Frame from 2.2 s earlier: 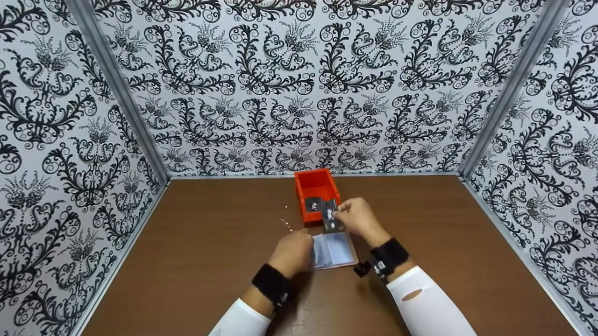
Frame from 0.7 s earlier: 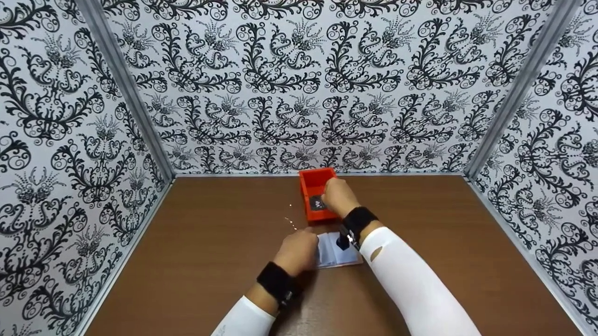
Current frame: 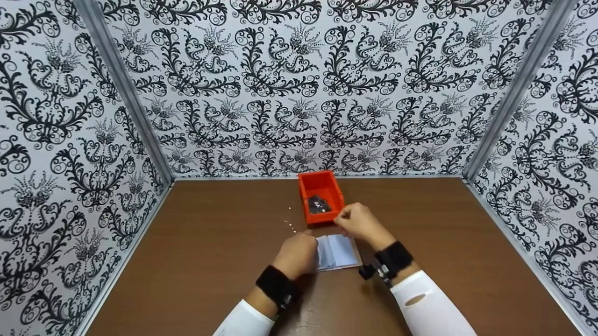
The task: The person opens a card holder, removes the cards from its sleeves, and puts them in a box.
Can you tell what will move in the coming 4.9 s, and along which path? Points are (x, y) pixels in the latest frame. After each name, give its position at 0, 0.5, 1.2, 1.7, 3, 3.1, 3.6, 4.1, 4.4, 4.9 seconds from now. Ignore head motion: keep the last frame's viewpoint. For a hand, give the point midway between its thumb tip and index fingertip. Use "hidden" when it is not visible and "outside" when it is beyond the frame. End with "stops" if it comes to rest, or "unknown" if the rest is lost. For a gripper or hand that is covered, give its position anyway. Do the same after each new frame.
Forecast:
right hand: (338, 226) (338, 248) (341, 250) (341, 250) (333, 252) (335, 251) (347, 247) (349, 247) (346, 247) (334, 249)

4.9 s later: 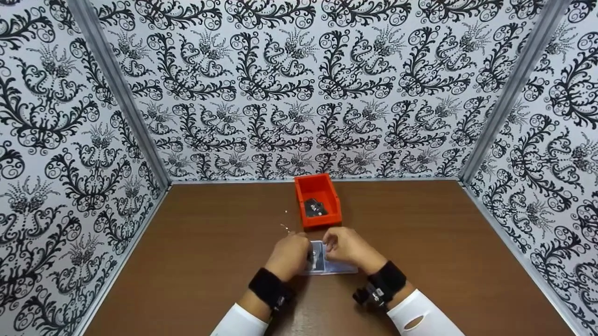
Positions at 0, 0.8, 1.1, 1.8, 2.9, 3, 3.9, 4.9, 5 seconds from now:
black VIP card: (316, 258) (316, 258) (316, 258) (318, 257) (326, 257) (327, 256) (335, 251) (326, 207) (324, 200)
right hand: (330, 253) (334, 259) (335, 255) (333, 253) (334, 249) (334, 248) (340, 251) (332, 213) (330, 210)

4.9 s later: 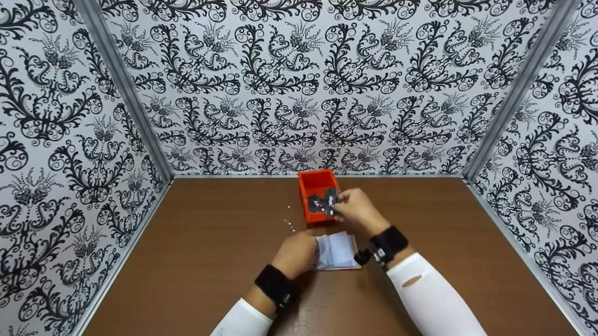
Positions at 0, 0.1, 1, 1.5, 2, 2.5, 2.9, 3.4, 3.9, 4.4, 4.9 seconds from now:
black VIP card: (330, 203) (328, 196) (315, 201) stops
right hand: (336, 209) (334, 206) (325, 205) (329, 215) (337, 247) (341, 257) (345, 257) (345, 256) (342, 245) (331, 258) (339, 254)

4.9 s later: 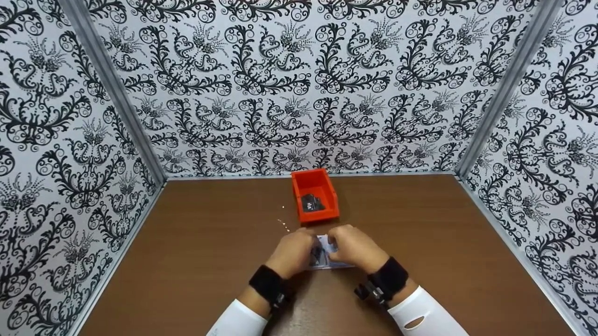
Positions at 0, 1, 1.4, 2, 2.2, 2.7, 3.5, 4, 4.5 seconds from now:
black VIP card: (318, 254) (318, 254) (318, 254) (318, 254) (316, 251) (319, 249) (322, 248) (322, 248) (333, 244)
right hand: (334, 253) (345, 245) (331, 247) (333, 249) (332, 247) (332, 243) (331, 243) (328, 249) (338, 247)

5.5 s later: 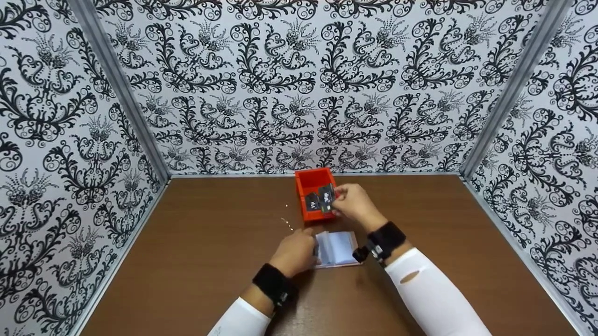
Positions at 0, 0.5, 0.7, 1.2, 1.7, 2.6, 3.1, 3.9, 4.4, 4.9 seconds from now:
black VIP card: (326, 198) (318, 195) (312, 200) stops
right hand: (336, 202) (326, 200) (324, 204) (327, 214) (337, 232) (344, 244) (345, 244) (333, 240) (330, 253) (341, 241)

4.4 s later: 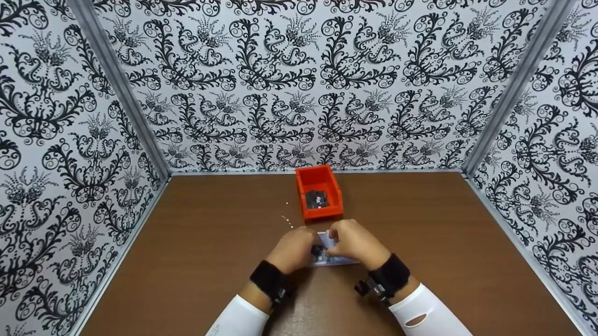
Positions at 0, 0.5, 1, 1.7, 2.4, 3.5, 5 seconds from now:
black VIP card: (319, 251) (319, 251) (319, 251) (319, 251) (319, 251) (321, 246) (333, 243)
right hand: (331, 251) (342, 239) (354, 242) (353, 245) (334, 248) (333, 241) (337, 245)

